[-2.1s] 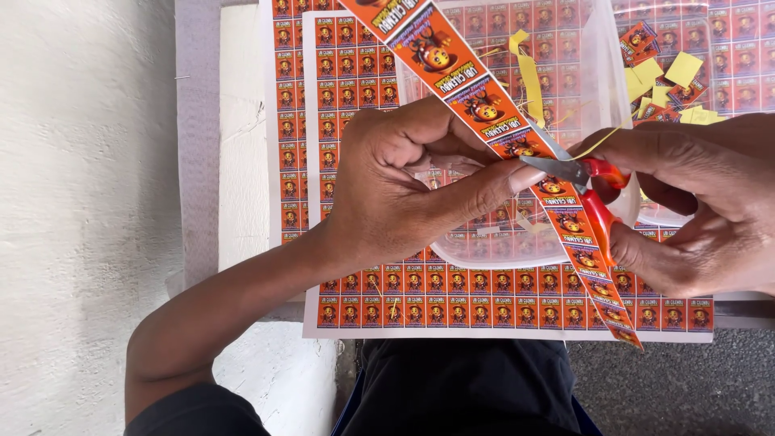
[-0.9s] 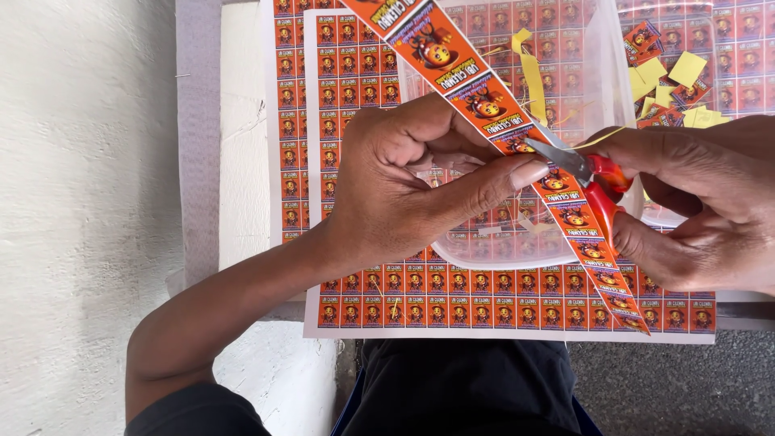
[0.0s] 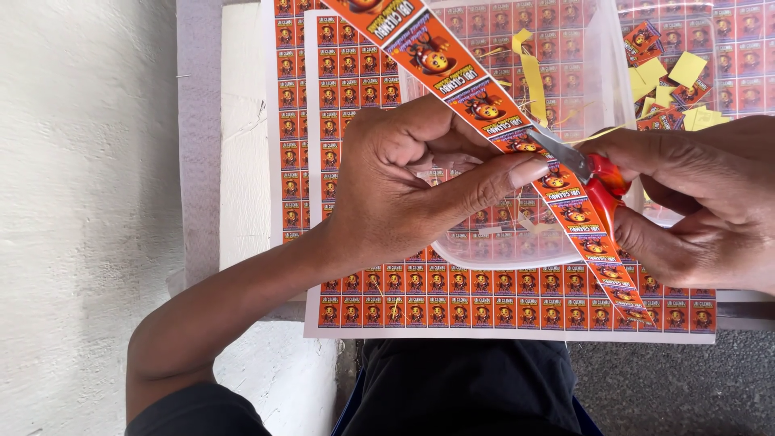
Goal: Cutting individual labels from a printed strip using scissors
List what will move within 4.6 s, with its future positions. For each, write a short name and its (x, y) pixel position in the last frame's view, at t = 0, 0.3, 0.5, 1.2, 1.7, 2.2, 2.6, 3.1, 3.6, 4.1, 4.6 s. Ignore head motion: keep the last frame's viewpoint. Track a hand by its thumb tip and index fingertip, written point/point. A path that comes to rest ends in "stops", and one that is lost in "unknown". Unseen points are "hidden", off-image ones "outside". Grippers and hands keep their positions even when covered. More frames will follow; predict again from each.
orange printed label strip: (509, 131) (509, 131) (509, 130) (515, 129) (519, 135) (545, 172) (549, 181) (548, 178) stops
left hand: (532, 175)/(520, 153) (531, 178)/(515, 158) (532, 177)/(516, 155) (494, 133)/(487, 97) (500, 130)/(490, 107) (522, 173)/(510, 149) (528, 182)/(519, 154) (530, 181)/(520, 158) (528, 177)/(525, 152) (525, 178)/(518, 156) (525, 175)/(511, 157)
right hand: (601, 190)/(575, 151) (597, 186)/(573, 151) (587, 186)/(571, 151) (591, 183)/(571, 180) (603, 195)/(570, 201) (601, 214)/(569, 186) (602, 205)/(581, 151) (603, 210)/(581, 154) (602, 200)/(582, 152) (587, 195)/(576, 157) (583, 187)/(585, 167)

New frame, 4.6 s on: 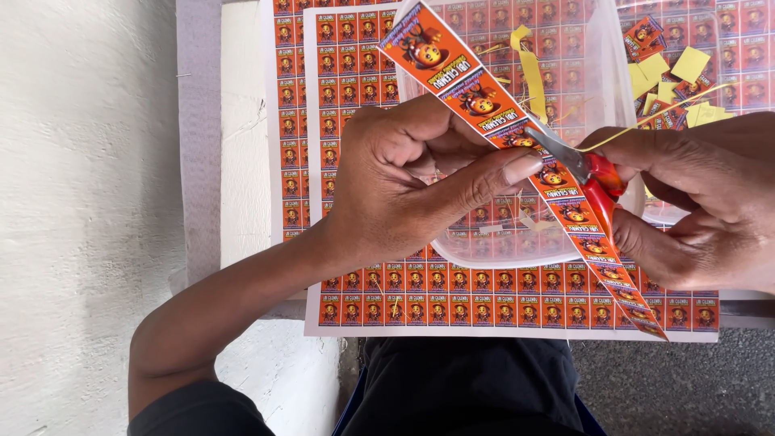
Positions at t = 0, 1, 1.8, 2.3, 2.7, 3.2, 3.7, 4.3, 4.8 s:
orange printed label strip: (546, 171) (544, 169) (543, 173) (569, 216) (574, 223) (571, 220) (569, 217) stops
left hand: (523, 173)/(510, 155) (523, 175)/(511, 152) (490, 131)/(481, 112) (525, 179)/(522, 146) (531, 186)/(531, 144) (529, 185)/(525, 141) (529, 179)/(523, 151) (528, 178)/(524, 153) (525, 177)/(515, 159)
right hand: (583, 185)/(585, 165) (597, 194)/(571, 167) (591, 188)/(571, 162) (613, 223)/(580, 148) (611, 202)/(579, 150) (608, 201)/(578, 152) (603, 198)/(579, 151) (597, 190)/(594, 198) (582, 195)/(563, 182)

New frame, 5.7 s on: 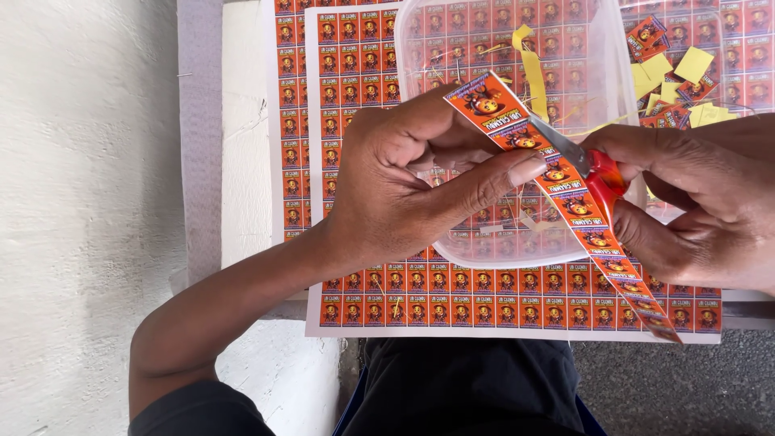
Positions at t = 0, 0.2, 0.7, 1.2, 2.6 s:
orange printed label strip: (576, 207) (579, 206) (570, 233) (572, 246) (573, 245)
red-handled scissors: (586, 163) (587, 162) (585, 177) stops
left hand: (533, 176)/(521, 148) (529, 186)/(510, 117) (523, 164)/(508, 152) (540, 189)/(525, 165) (538, 188)/(521, 173)
right hand: (592, 198)/(579, 204) (600, 186)/(581, 185) (616, 220)/(601, 202) (613, 213)/(577, 148) (604, 209)/(599, 212)

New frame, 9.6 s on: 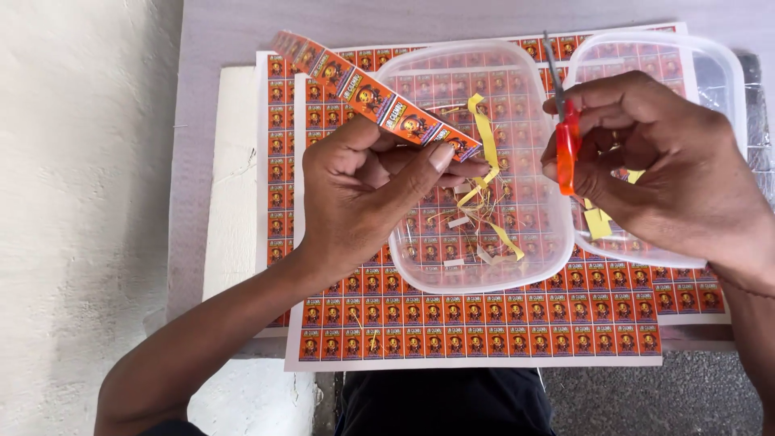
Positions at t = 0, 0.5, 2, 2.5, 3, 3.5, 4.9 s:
orange printed label strip: (373, 99) (375, 103) (352, 99) (391, 105) (371, 112) (381, 121) (379, 128)
red-handled scissors: (564, 115) (569, 126) (597, 108) (609, 105) (617, 105) (561, 150) (538, 196)
left hand: (448, 158)/(383, 181) (449, 166)/(407, 184) (464, 175)/(452, 178) (473, 166)/(465, 158) (447, 168)/(399, 186) (458, 178)/(462, 144) (471, 198)/(469, 156)
right hand: (555, 171)/(559, 111) (551, 178)/(556, 121) (567, 158)/(589, 103) (564, 158)/(600, 96) (574, 146)/(611, 93) (566, 177)/(567, 142) (540, 238)/(537, 175)

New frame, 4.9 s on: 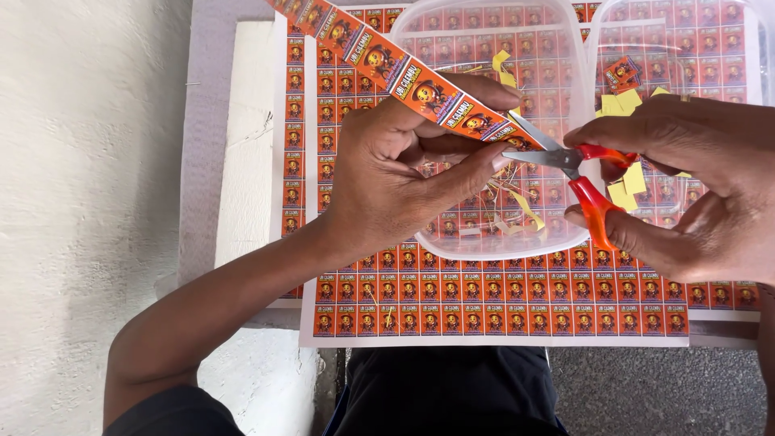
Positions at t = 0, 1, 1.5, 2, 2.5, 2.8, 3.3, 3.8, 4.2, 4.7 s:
red-handled scissors: (573, 161) (572, 161) (576, 162) (579, 161) (580, 159) (580, 160) (581, 159) (590, 152) stops
left hand: (503, 158)/(506, 108) (501, 164)/(487, 122) (504, 163)/(493, 132) (506, 167)/(497, 129) (506, 166)/(494, 122) (509, 166)/(499, 125) (509, 167)/(497, 127) (510, 174)/(479, 138) (493, 155)/(467, 119) (493, 156)/(473, 115)
right hand: (572, 208)/(573, 137) (581, 198)/(576, 144) (588, 194)/(575, 143) (591, 188)/(582, 133) (582, 188)/(581, 134) (580, 186)/(582, 137) (580, 191)/(580, 139) (588, 186)/(590, 131) (603, 182)/(598, 135) (595, 190)/(595, 135)

